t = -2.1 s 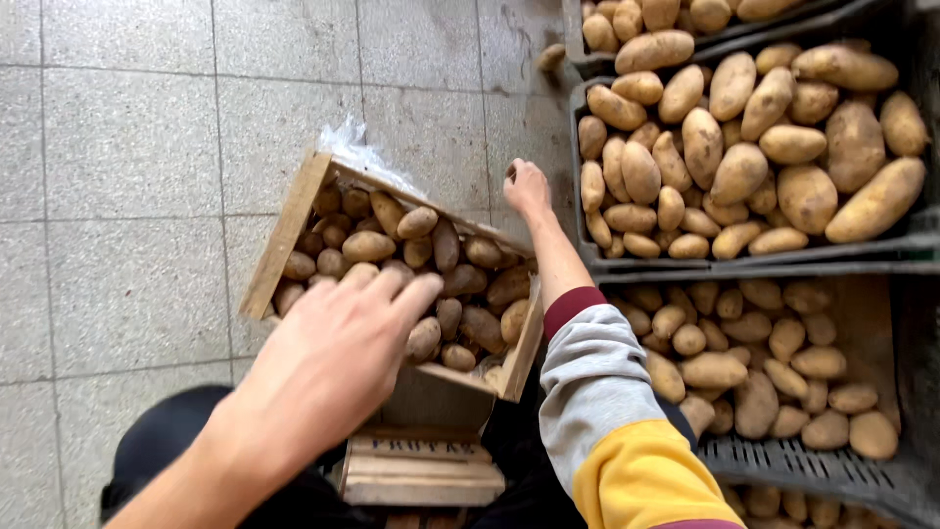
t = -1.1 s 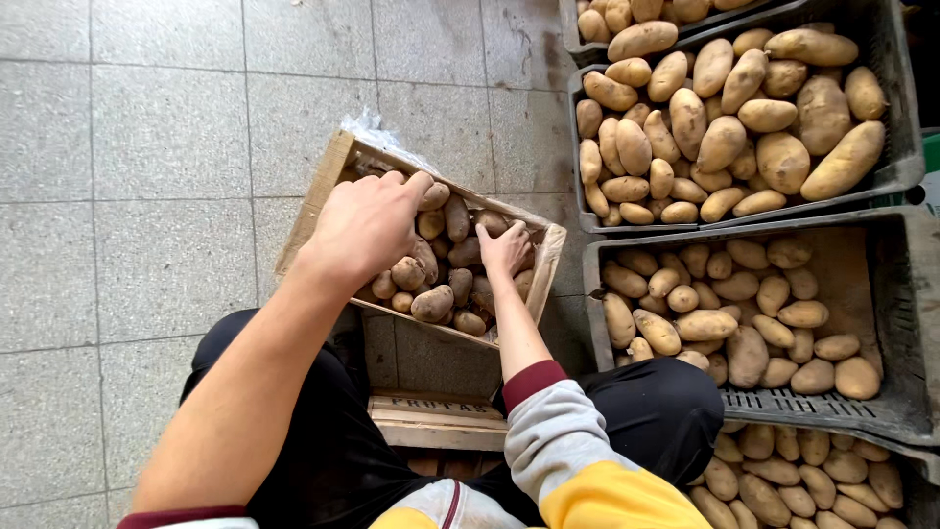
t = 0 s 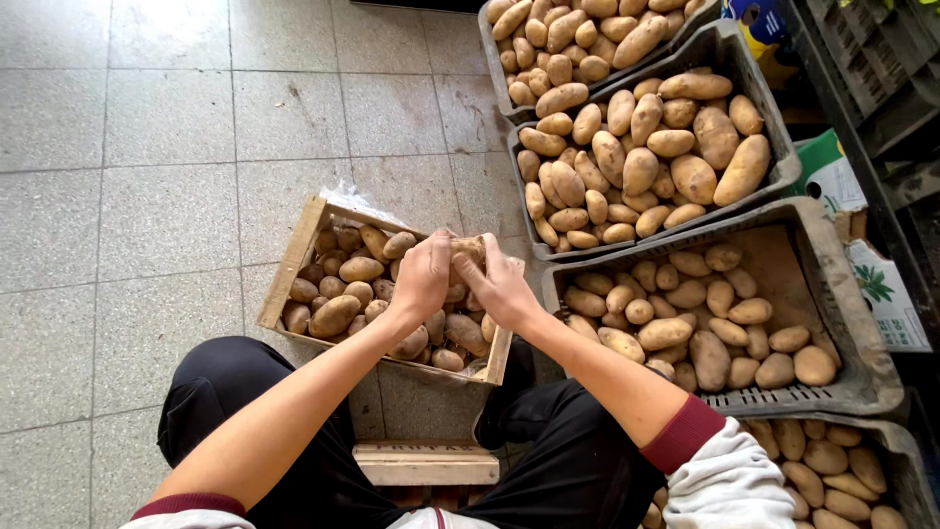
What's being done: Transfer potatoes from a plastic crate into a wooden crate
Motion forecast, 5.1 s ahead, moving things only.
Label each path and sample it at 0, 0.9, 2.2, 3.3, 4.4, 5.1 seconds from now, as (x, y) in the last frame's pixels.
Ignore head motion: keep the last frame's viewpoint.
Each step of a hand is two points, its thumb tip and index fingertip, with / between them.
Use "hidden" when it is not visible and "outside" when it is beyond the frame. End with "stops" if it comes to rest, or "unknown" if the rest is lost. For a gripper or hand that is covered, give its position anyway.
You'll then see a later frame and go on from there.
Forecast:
plump tan potato: (467, 250) (447, 242) (493, 226) (527, 221) (560, 194) (660, 196)
left hand: (446, 232)/(455, 252) (452, 233)/(455, 270) (434, 224)/(442, 227) (455, 256)/(446, 232) (456, 264)/(445, 249) (460, 266)/(450, 245)
right hand: (453, 256)/(478, 242) (430, 277)/(442, 245) (459, 289)/(449, 230) (468, 243)/(476, 215) (541, 228)/(536, 200) (650, 209)/(642, 193)

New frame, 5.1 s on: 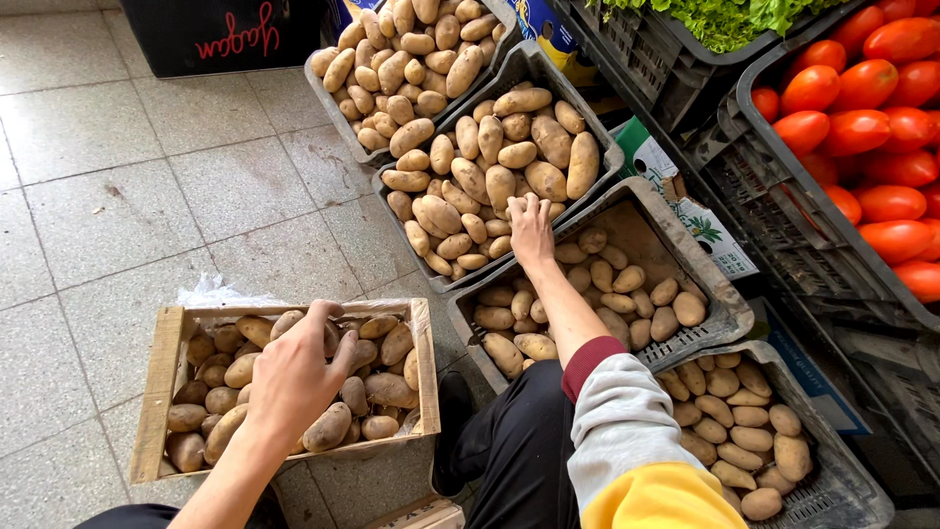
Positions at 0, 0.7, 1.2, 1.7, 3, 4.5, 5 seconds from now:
plump tan potato: (521, 210) (478, 206) (477, 207) (469, 207) stops
pale yellow oval potato: hidden hidden hidden (326, 341) (311, 378) (422, 113) (412, 107)
left hand: (354, 336)/(337, 317) (325, 341)/(312, 321) (294, 343)/(291, 330) (250, 317)/(262, 306) (373, 365)/(369, 363) unknown
right hand: (522, 215)/(511, 203) (465, 218)/(480, 199) (482, 212)/(479, 218) (356, 335)/(347, 331) (348, 348)/(367, 357) (413, 139)/(424, 100) (422, 123)/(418, 107)

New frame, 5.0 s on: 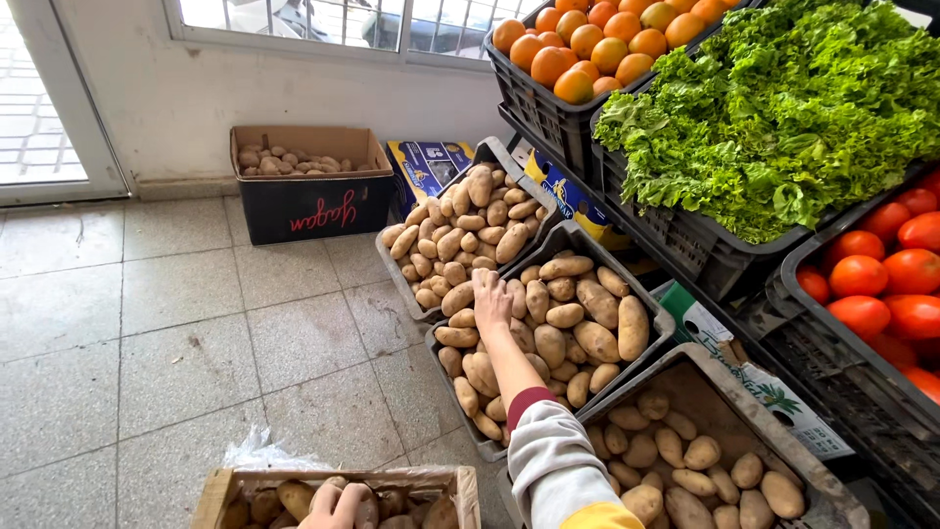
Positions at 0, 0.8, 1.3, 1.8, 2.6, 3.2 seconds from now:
dusty brown potato: hidden hidden hidden hidden (308, 477) (374, 501)
left hand: (386, 515)/(371, 499) (297, 515)/(300, 496) (290, 490)/(296, 470) (291, 483)/(290, 468) outside (358, 527)/(350, 482)
right hand: (485, 286)/(482, 272) (383, 435)/(382, 428) outside/(294, 516) (307, 486)/(303, 497) (306, 495)/(317, 478) (347, 493)/(348, 504)

